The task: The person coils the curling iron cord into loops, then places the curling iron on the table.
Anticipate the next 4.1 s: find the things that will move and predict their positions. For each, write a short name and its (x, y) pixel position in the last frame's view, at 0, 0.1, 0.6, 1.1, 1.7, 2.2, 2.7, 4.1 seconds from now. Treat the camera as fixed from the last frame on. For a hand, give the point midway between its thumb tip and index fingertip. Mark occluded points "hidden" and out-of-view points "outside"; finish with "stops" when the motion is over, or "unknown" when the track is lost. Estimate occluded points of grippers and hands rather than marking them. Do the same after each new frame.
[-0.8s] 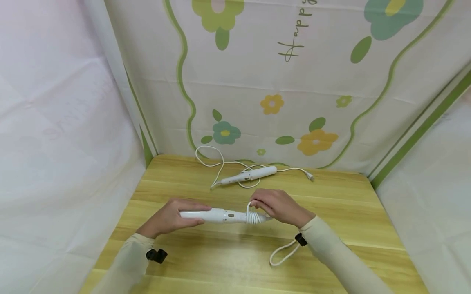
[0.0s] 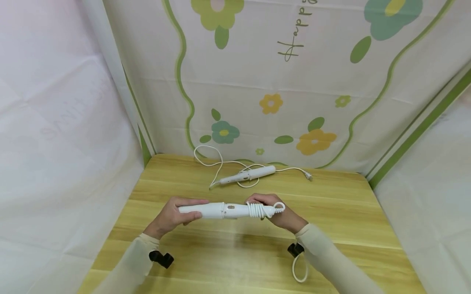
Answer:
white curling iron with cord: (227, 211) (227, 210) (226, 201) (218, 187) (222, 190) (226, 200) (225, 210) (226, 198)
left hand: (203, 210) (204, 209) (203, 205) (196, 195) (202, 198) (205, 206) (205, 212) (204, 201)
right hand: (248, 207) (248, 207) (251, 202) (246, 209) (249, 215) (255, 198) (248, 199) (246, 203)

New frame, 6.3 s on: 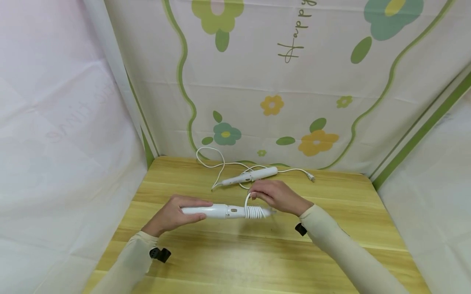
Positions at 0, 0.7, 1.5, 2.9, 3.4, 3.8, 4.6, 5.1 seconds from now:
white curling iron with cord: (227, 212) (228, 205) (221, 187) (229, 205) (231, 222) (231, 211) (229, 200) (222, 185)
left hand: (207, 213) (204, 206) (200, 194) (211, 211) (209, 221) (207, 211) (208, 203) (201, 193)
right hand: (250, 198) (248, 212) (245, 208) (255, 203) (251, 212) (248, 210) stops

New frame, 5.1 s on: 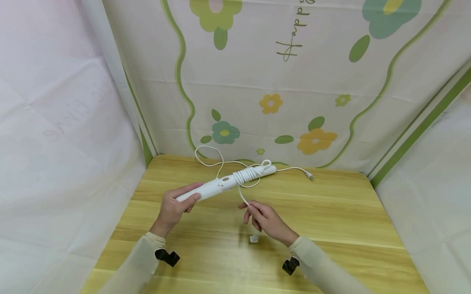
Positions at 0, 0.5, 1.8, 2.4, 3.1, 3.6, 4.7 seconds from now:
white curling iron with cord: (221, 184) (225, 190) (229, 216) (222, 188) (226, 192) (224, 189) (234, 228)
left hand: (199, 192) (207, 200) (205, 211) (202, 195) (207, 199) (207, 198) (213, 224)

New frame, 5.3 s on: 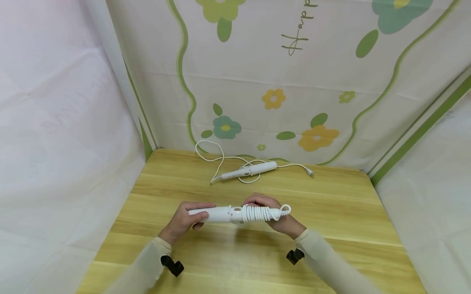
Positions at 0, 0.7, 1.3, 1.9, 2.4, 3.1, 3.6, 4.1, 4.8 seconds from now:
white curling iron with cord: (233, 214) (239, 205) (242, 206) (245, 211) (247, 216) (243, 217) stops
left hand: (210, 212) (223, 211) (230, 216) (230, 216) (230, 218) (226, 200) (218, 182) (211, 179) (213, 185)
right hand: (246, 209) (253, 208) (256, 209) (260, 217) (257, 226) (270, 204) (264, 175) (253, 172) (244, 175)

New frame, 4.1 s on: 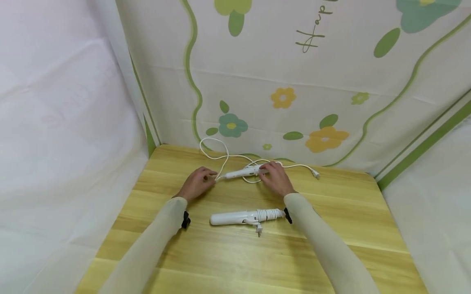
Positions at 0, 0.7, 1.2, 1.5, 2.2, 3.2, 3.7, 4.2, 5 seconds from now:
white curling iron with cord: (252, 171) (255, 172) (255, 174) (258, 174) (263, 182) (254, 191) (254, 191) (252, 187) (256, 184)
left hand: (216, 179) (217, 185) (217, 186) (220, 182) (225, 175) (230, 187) (230, 187) (226, 183) (217, 182)
right hand: (259, 173) (249, 175) (246, 177) (249, 176) (255, 183) (245, 192) (246, 192) (250, 188) (264, 190)

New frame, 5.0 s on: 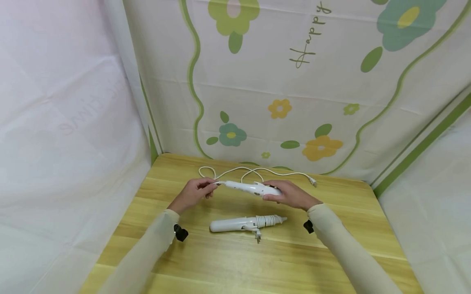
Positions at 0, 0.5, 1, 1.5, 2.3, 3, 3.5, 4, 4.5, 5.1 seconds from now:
white curling iron with cord: (255, 189) (262, 186) (273, 182) (275, 183) (282, 175) (289, 166) (286, 164) (284, 158) (280, 159) (269, 187)
left hand: (217, 187) (211, 190) (202, 186) (195, 185) (187, 176) (192, 180) (205, 186) (202, 187) (213, 197) (234, 188)
right hand: (262, 194) (272, 194) (284, 190) (287, 188) (300, 183) (310, 175) (305, 172) (307, 167) (298, 168) (284, 191)

